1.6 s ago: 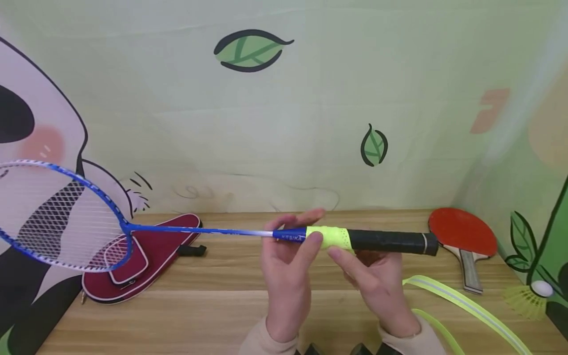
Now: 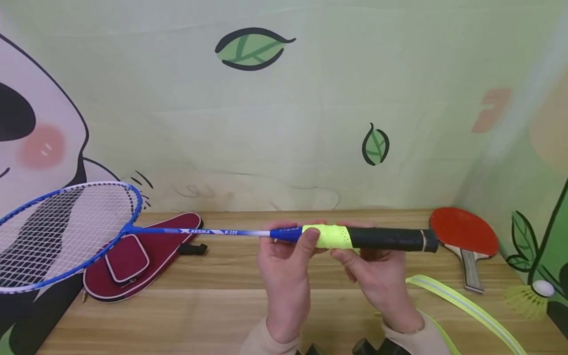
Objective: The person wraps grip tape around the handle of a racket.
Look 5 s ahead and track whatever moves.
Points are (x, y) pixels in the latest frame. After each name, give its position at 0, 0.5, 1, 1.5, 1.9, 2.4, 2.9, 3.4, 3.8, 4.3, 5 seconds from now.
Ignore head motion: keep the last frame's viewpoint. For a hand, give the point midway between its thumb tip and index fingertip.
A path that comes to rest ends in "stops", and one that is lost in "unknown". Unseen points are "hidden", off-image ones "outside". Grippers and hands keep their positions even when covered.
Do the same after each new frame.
blue badminton racket: (218, 232) (213, 235) (201, 247) (211, 237) (214, 226) (210, 227) (211, 229) (209, 234) (209, 236) (213, 237) (214, 235)
neon yellow grip tape: (335, 237) (335, 228) (327, 227) (332, 231) (334, 233) (332, 233) (334, 235) stops
right hand: (330, 234) (328, 239) (323, 246) (325, 233) (329, 237) (326, 238) (328, 236) (328, 234) (331, 232) (334, 236) (333, 236)

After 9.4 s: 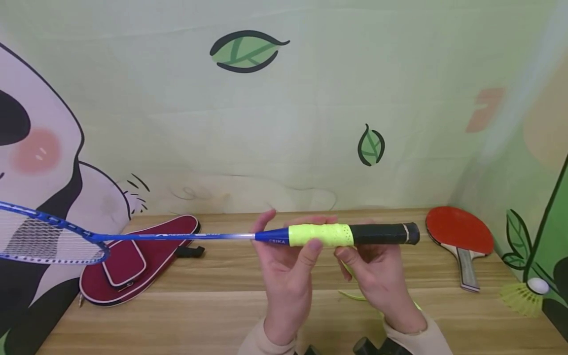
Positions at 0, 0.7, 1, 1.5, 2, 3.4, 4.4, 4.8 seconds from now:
blue badminton racket: (200, 237) (193, 239) (189, 240) (195, 237) (195, 236) (200, 230) stops
right hand: (329, 239) (325, 239) (322, 249) (324, 240) (324, 235) (324, 238) (329, 236) (329, 230)

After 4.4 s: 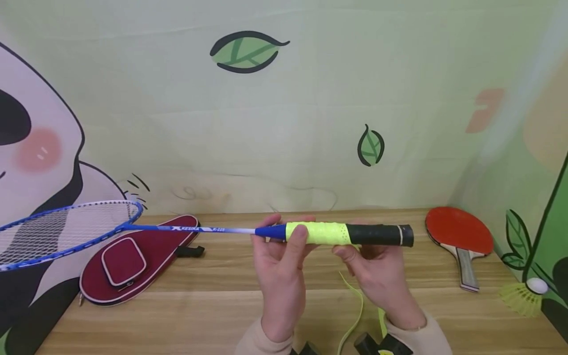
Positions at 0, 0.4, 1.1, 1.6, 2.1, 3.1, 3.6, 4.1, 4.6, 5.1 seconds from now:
blue badminton racket: (204, 230) (204, 229) (198, 233) (198, 227) (195, 230) (196, 236) (193, 235) (197, 232) (198, 240) (182, 243)

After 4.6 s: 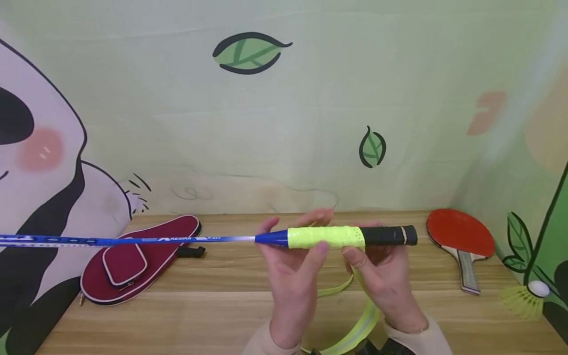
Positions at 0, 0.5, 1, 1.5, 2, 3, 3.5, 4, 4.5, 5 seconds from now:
blue badminton racket: (201, 240) (184, 243) (180, 246) (184, 246) (190, 233) (186, 228) (192, 225) stops
neon yellow grip tape: (337, 237) (325, 227) (326, 228) (325, 229) (330, 234) stops
left hand: (297, 223) (283, 220) (280, 220) (284, 220) (294, 221) (289, 217) (291, 219) (294, 219) stops
right hand: (335, 234) (328, 238) (326, 243) (324, 234) (326, 236) (326, 239) (328, 241) (330, 231) (335, 240) (331, 238)

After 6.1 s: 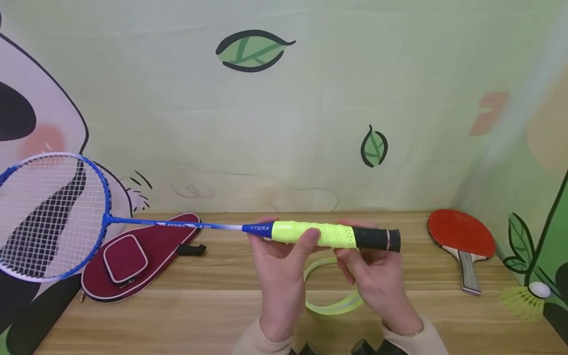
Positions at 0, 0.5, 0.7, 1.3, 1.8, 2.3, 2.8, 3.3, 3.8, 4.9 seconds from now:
right hand: (330, 230) (330, 235) (329, 238) (329, 238) (330, 237) (333, 241) (331, 242) (329, 244) (331, 243) (330, 238)

